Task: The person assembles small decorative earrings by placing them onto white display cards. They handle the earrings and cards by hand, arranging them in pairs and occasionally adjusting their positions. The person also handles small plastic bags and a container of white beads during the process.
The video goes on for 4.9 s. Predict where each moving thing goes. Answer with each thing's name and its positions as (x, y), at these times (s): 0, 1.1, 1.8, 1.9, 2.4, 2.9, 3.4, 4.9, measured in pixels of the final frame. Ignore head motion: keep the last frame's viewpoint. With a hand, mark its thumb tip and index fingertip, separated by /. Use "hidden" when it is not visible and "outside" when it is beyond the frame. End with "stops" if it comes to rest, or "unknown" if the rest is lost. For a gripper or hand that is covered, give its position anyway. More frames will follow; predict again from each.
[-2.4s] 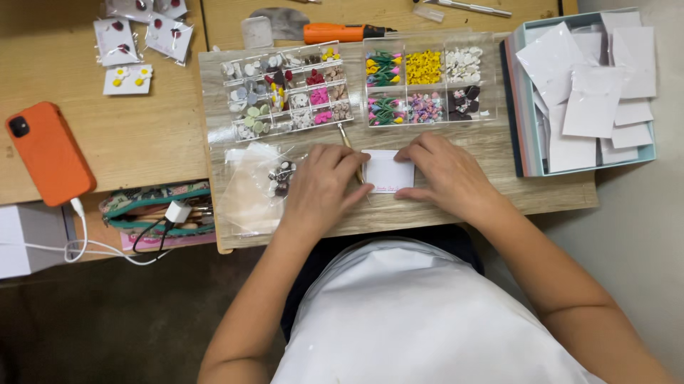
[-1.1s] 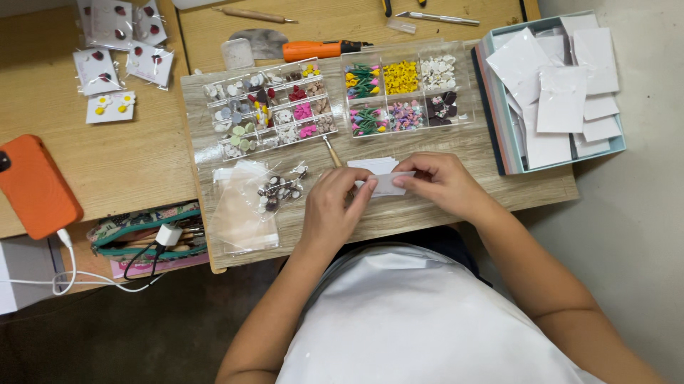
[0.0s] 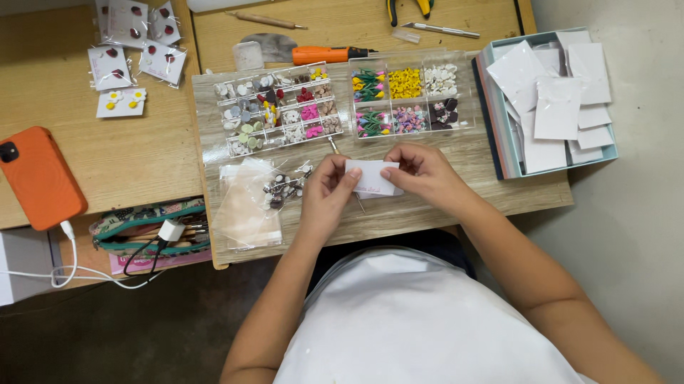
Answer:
white earring display card: (371, 177) (287, 168) (323, 163) (325, 164) (341, 166) (345, 171) (349, 176) (372, 172)
dark charm earring with white stud: hidden (333, 172) (366, 166) (365, 168) (351, 183) (346, 185) (352, 180) (370, 181)
left hand: (356, 171)/(353, 170) (271, 173)/(269, 172) (311, 171)/(304, 158) (313, 173)/(306, 159) (323, 177)/(325, 162) (336, 183)/(342, 166) (349, 188)/(354, 166) (260, 62)/(256, 40)
right hand: (382, 174)/(384, 171) (331, 167)/(328, 163) (369, 166)/(355, 144) (368, 169)/(358, 152) (356, 184)/(355, 175) (352, 181)/(350, 179) (355, 179)/(358, 172) (275, 71)/(266, 58)

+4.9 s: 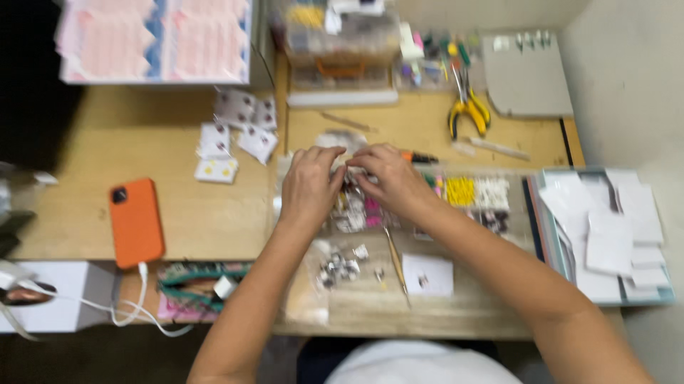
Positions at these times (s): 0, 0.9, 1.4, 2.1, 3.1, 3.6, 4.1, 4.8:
white earring display card: (427, 276) (427, 276) (427, 276) (427, 276) (427, 276) (427, 276) (427, 276) (459, 288)
small clear box of white earring backs: hidden (330, 144) (384, 167) (491, 291) (496, 274) (485, 275) (487, 282) (481, 283)
left hand: (345, 168)/(346, 151) (323, 155)/(323, 141) (382, 192)/(375, 150) (489, 312)/(488, 273) (495, 295)/(494, 256) (474, 290)/(477, 255) (473, 294)/(473, 287) (457, 295)/(461, 283)
right hand: (355, 176)/(350, 165) (334, 161)/(331, 143) (389, 188)/(385, 153) (499, 313)/(496, 288) (507, 296)/(504, 271) (506, 270)/(505, 262) (517, 257)/(522, 259) (500, 292)/(499, 290)

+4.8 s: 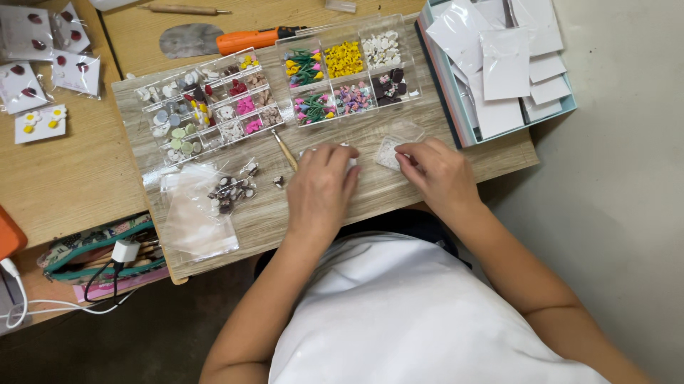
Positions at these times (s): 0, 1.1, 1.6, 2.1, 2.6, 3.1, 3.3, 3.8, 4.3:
white earring display card: (351, 164) (338, 175) (340, 166) (342, 168) (344, 170) (346, 172) (344, 178) (368, 198) (355, 194)
dark charm earring with white stud: hidden (325, 183) (321, 177) (324, 179) (326, 180) (326, 182) (331, 185) (342, 194) (328, 195)
left hand: (358, 174)/(356, 159) (328, 186)/(315, 179) (329, 179)/(320, 172) (331, 178)/(325, 172) (333, 180)/(326, 173) (333, 182)/(326, 175) (337, 184)/(330, 179) (349, 188)/(349, 178) (342, 192)/(343, 183)
right hand: (401, 156)/(400, 154) (396, 155)/(396, 153) (392, 160)/(391, 157) (391, 158)/(390, 154) (392, 159)/(391, 157) (392, 158)/(393, 158) (394, 160)/(396, 157) (377, 166)/(380, 158) (346, 165)/(349, 160)

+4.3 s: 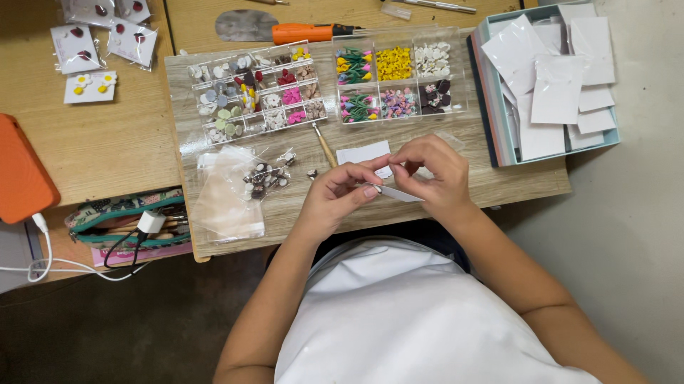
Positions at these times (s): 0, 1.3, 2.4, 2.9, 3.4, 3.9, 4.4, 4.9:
white earring display card: (398, 193) (405, 212) (394, 212) (394, 203) (336, 188) (313, 193) (277, 197) (256, 187)
dark charm earring with white stud: (376, 190) (385, 205) (377, 203) (374, 199) (327, 191) (303, 199) (267, 205) (247, 195)
left hand: (381, 190)/(383, 181) (386, 206)/(386, 197) (376, 201)/(371, 188) (373, 195)/(367, 185) (316, 183)/(311, 176) (292, 183)/(290, 180) (262, 187)/(272, 176) (239, 180)/(251, 170)
right hand: (388, 164)/(392, 160) (394, 194)/(396, 191) (382, 197)/(380, 194) (378, 186)/(375, 185) (355, 172)/(349, 165) (328, 176)/(323, 170) (302, 172)/(295, 163) (315, 178)/(305, 174)

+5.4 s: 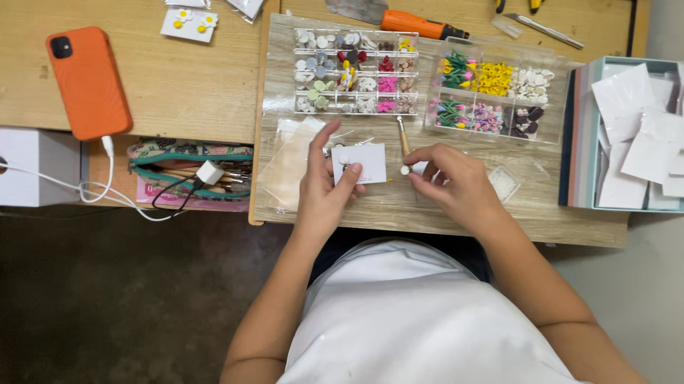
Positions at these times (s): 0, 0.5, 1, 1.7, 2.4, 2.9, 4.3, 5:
white earring display card: (360, 164) (412, 184) (421, 186) (421, 183) (429, 170) stops
dark charm earring with white stud: (406, 170) (436, 182) (449, 187) (447, 185) (445, 188) stops
left hand: (354, 165)/(340, 130) (436, 192)/(437, 172) (445, 196)/(441, 179) (440, 190)/(441, 177) (443, 193)/(445, 181) (441, 191)/(443, 181) (436, 188)/(440, 179) (437, 187)/(438, 178)
right hand: (409, 177)/(407, 164) (437, 183)/(445, 176) (449, 189)/(458, 184) (446, 195)/(457, 184) (450, 182)/(449, 192) (451, 179)/(448, 193) (445, 183)/(446, 189) (448, 183)/(449, 184)

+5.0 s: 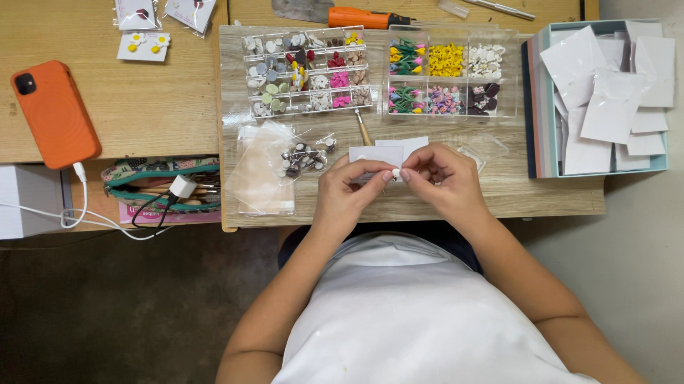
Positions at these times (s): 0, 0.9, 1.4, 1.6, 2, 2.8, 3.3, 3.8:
white earring display card: (376, 159) (383, 166) stops
dark charm earring with white stud: (397, 175) (395, 177) (395, 174) (398, 172) (398, 167) (406, 164) (405, 167) (399, 169)
left hand: (390, 175)/(391, 166) (383, 173)/(375, 143) (383, 173)/(378, 147) (387, 176)/(383, 149) (388, 177)/(382, 145) (365, 157)/(384, 144) (363, 156)/(383, 142) (359, 157)/(377, 142)
right hand: (403, 170)/(404, 171) (401, 171)/(405, 168) (402, 168)/(406, 164) (407, 166)/(412, 158) (415, 165)/(423, 141) (403, 169)/(417, 162) (400, 173)/(416, 165) (413, 160)/(413, 157)

